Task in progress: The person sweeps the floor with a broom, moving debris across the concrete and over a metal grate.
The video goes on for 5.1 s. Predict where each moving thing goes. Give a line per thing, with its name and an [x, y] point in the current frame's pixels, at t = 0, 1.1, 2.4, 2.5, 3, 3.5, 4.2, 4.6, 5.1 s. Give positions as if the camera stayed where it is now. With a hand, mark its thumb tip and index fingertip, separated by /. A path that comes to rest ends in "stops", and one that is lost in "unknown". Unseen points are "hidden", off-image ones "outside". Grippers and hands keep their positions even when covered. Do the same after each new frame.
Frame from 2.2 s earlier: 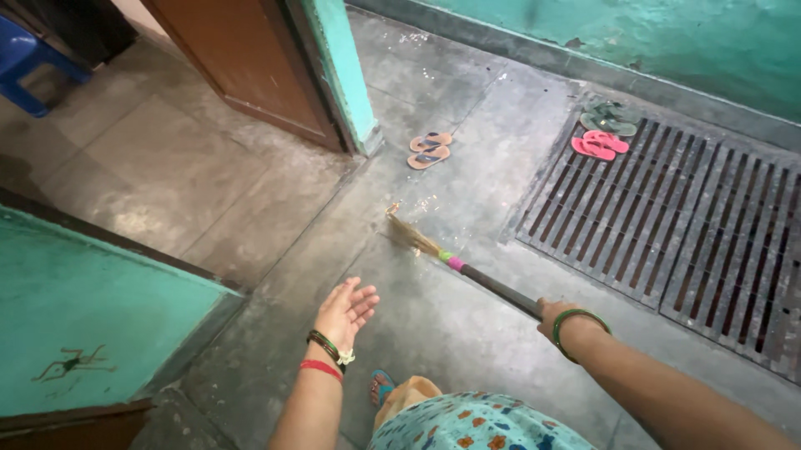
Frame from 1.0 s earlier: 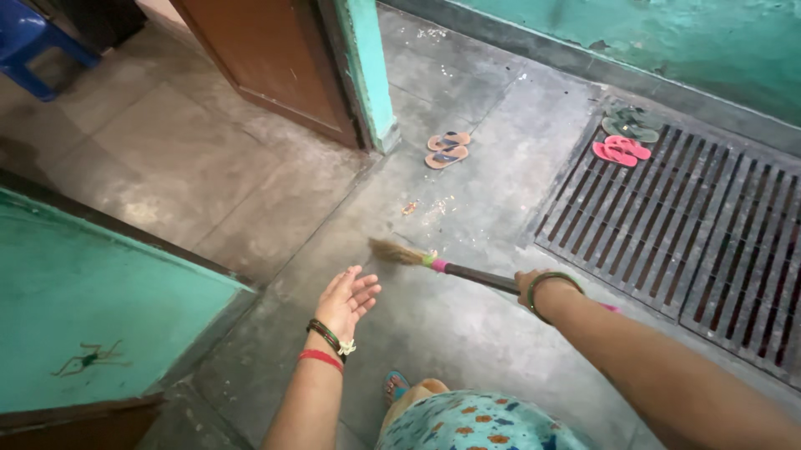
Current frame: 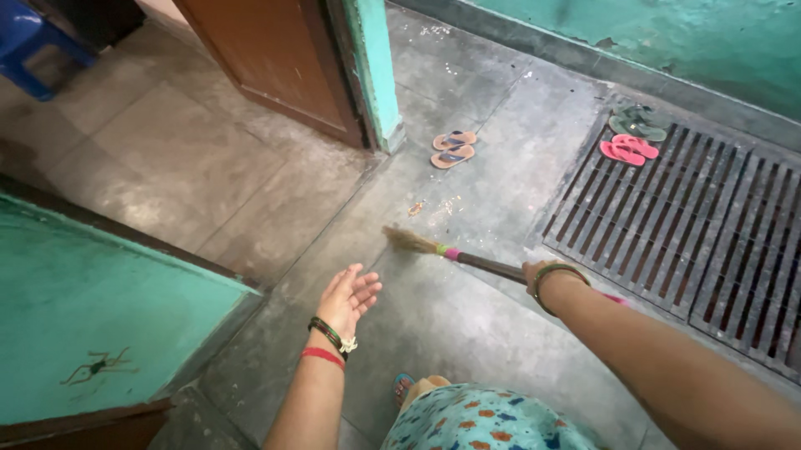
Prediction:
grass broom with black and pink handle: [491, 266] [506, 270] [574, 316] [585, 301] [603, 332] [609, 315] [609, 286] [567, 270] [477, 300]
left hand: [352, 270]/[360, 268] [353, 272]/[364, 269] [432, 278]/[435, 276] [433, 279]/[434, 276] [447, 271]/[452, 270] [445, 274]/[448, 272] [443, 268]/[446, 269] [404, 250]/[412, 252] [346, 248]/[358, 250]
right hand: [534, 291]/[532, 275] [561, 304]/[564, 287] [627, 351]/[627, 330] [635, 344]/[636, 325] [674, 360]/[666, 337] [678, 356]/[671, 333] [652, 369]/[641, 356] [556, 308]/[558, 316] [462, 299]/[465, 303]

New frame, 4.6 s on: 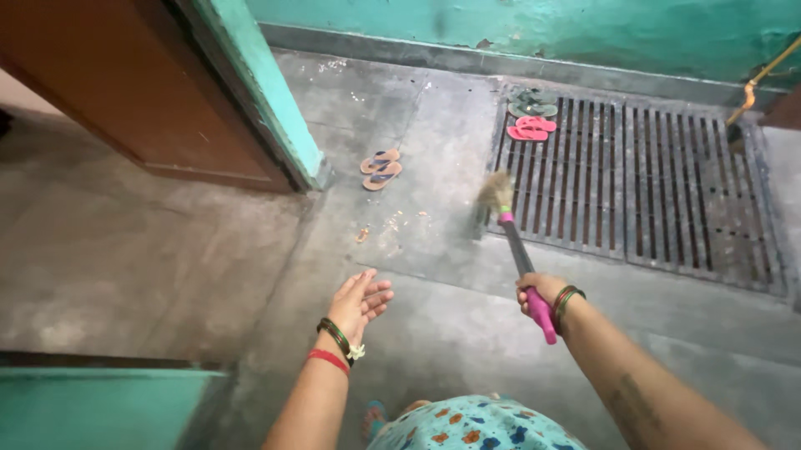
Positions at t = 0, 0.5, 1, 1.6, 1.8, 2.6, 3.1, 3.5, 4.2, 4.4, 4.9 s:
grass broom with black and pink handle: [516, 245] [448, 298] [446, 286] [448, 283] [490, 297] [478, 300] [459, 297] [605, 308] [604, 355] [625, 345] [621, 334]
left hand: [366, 274]/[374, 274] [309, 291]/[322, 289] [292, 297]/[304, 296] [301, 290]/[314, 290] [304, 294]/[317, 294] [303, 294]/[316, 294] [341, 282]/[353, 283] [446, 274]/[453, 275] [500, 288]/[502, 291] [512, 285]/[514, 287] [480, 282]/[483, 284]
right hand: [518, 282]/[522, 288] [434, 302]/[438, 305] [429, 311]/[431, 314] [433, 315]/[434, 320] [462, 317]/[464, 320] [465, 336]/[468, 337] [468, 339]/[475, 332] [586, 342]/[586, 343] [642, 411]/[640, 386] [669, 408]/[661, 385] [616, 369]/[617, 373]

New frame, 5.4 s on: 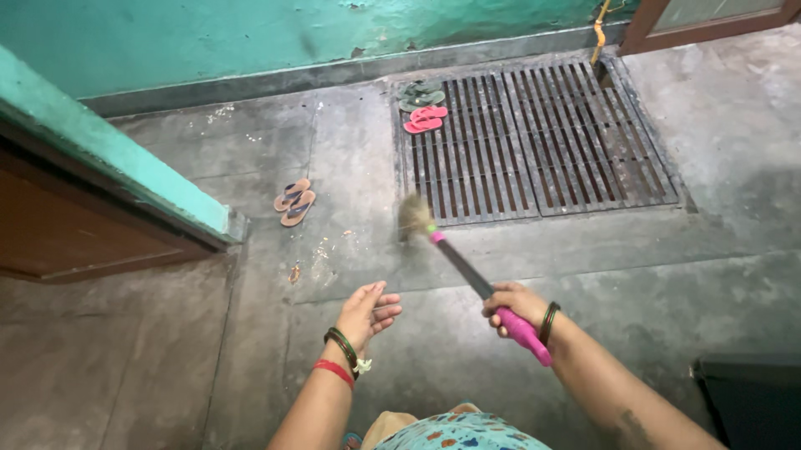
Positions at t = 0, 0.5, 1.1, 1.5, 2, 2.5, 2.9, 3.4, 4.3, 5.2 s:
grass broom with black and pink handle: [466, 270] [467, 284] [494, 248] [511, 275] [416, 315] [399, 300] [377, 284] [393, 275] [353, 342] [289, 386]
left hand: [377, 287]/[384, 285] [364, 297]/[371, 295] [354, 304]/[363, 303] [305, 304]/[320, 302] [279, 317]/[294, 315] [274, 318]/[289, 316] [259, 321]/[274, 319] [236, 337]/[251, 333] [177, 352]/[197, 342] [126, 373]/[147, 361]
right hand: [487, 302]/[488, 296] [483, 312]/[484, 305] [489, 308]/[499, 298] [490, 312]/[493, 315] [416, 362]/[428, 353] [405, 346]/[414, 334] [388, 331]/[397, 316] [399, 304]/[405, 307] [394, 359]/[405, 341] [345, 367]/[341, 358]

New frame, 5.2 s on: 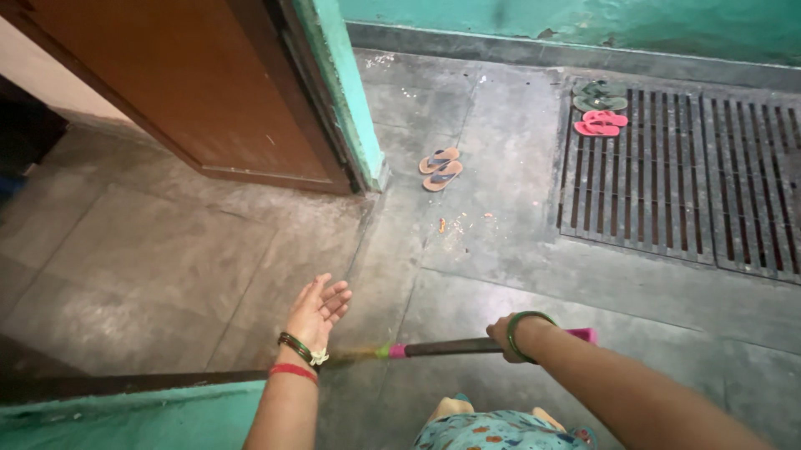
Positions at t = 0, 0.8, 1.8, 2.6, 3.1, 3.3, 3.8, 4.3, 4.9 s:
grass broom with black and pink handle: [444, 347] [488, 299] [534, 302] [550, 280] [536, 268] [529, 261] [532, 260] [553, 299] [582, 300]
left hand: [317, 281]/[329, 276] [355, 270]/[363, 268] [399, 273]/[405, 272] [435, 278]/[440, 276] [411, 296]/[414, 293] [411, 294]/[415, 291] [399, 295]/[404, 293] [413, 280]/[419, 279] [441, 270]/[445, 270]
right hand: [513, 353]/[501, 341] [539, 344]/[548, 340] [598, 333]/[594, 319] [617, 312]/[599, 295] [590, 289]/[586, 281] [575, 288]/[572, 279] [576, 286]/[574, 277] [629, 320]/[615, 302] [666, 333]/[651, 314]

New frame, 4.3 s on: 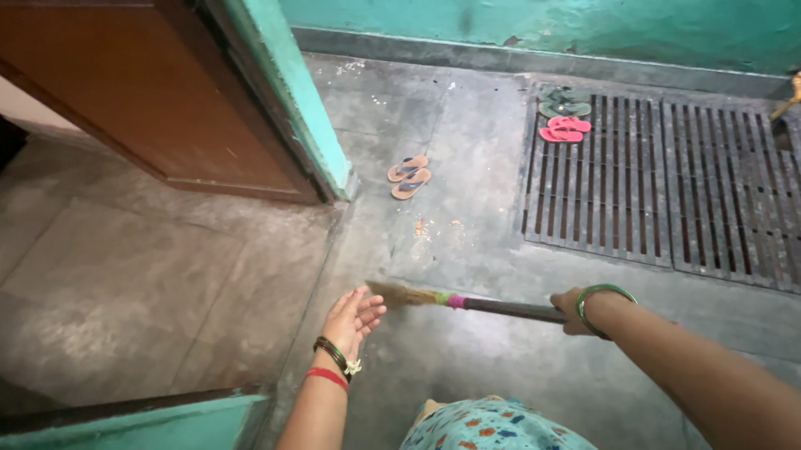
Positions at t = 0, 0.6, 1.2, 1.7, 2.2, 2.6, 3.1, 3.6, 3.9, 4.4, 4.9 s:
grass broom with black and pink handle: [501, 307] [529, 308] [568, 290] [593, 281] [595, 284] [578, 283] [499, 302] [494, 328] [449, 315] [492, 321] [486, 350]
left hand: [358, 292]/[366, 289] [386, 281]/[393, 280] [417, 280]/[420, 278] [433, 282]/[436, 281] [435, 282]/[439, 279] [415, 281]/[421, 278] [328, 288]/[337, 285] [319, 283]/[332, 283] [307, 284]/[320, 283] [319, 283]/[331, 282] [312, 289]/[326, 289]
right hand: [570, 329]/[560, 310] [606, 340]/[595, 321] [651, 324]/[638, 311] [663, 319]/[650, 305] [666, 318]/[659, 304] [605, 337]/[616, 328] [531, 353]/[536, 349] [502, 372]/[511, 370] [477, 372]/[484, 359] [517, 384]/[525, 362] [499, 389]/[509, 386]

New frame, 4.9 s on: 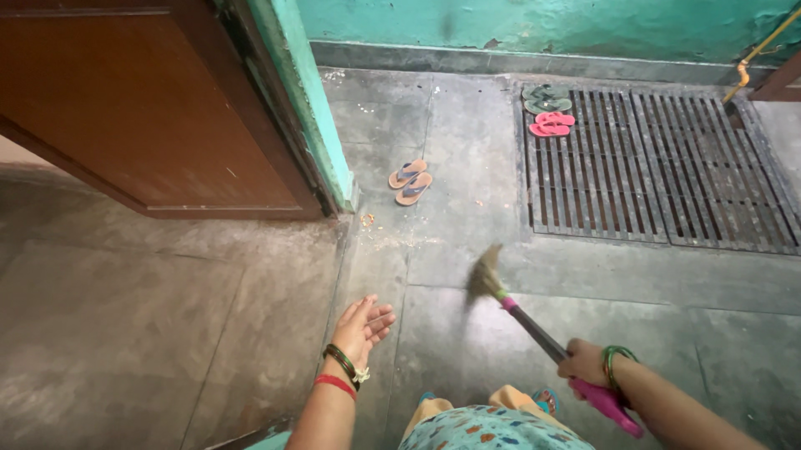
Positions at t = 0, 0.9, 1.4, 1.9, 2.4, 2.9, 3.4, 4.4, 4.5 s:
grass broom with black and pink handle: [538, 334] [546, 301] [552, 305] [405, 308] [375, 288] [381, 275] [397, 281] [413, 296] [401, 296]
left hand: [367, 300]/[376, 298] [387, 294]/[394, 292] [393, 319]/[398, 316] [326, 304]/[334, 300] [268, 292]/[278, 290] [273, 281]/[285, 279] [285, 279]/[297, 277] [293, 277]/[305, 276] [294, 275]/[306, 274]
right hand: [562, 368]/[567, 363] [569, 351]/[571, 344] [567, 338]/[568, 342] [439, 337]/[438, 332] [378, 317]/[386, 318] [388, 300]/[395, 300] [404, 310]/[412, 307] [427, 343]/[434, 323] [418, 338]/[425, 320]

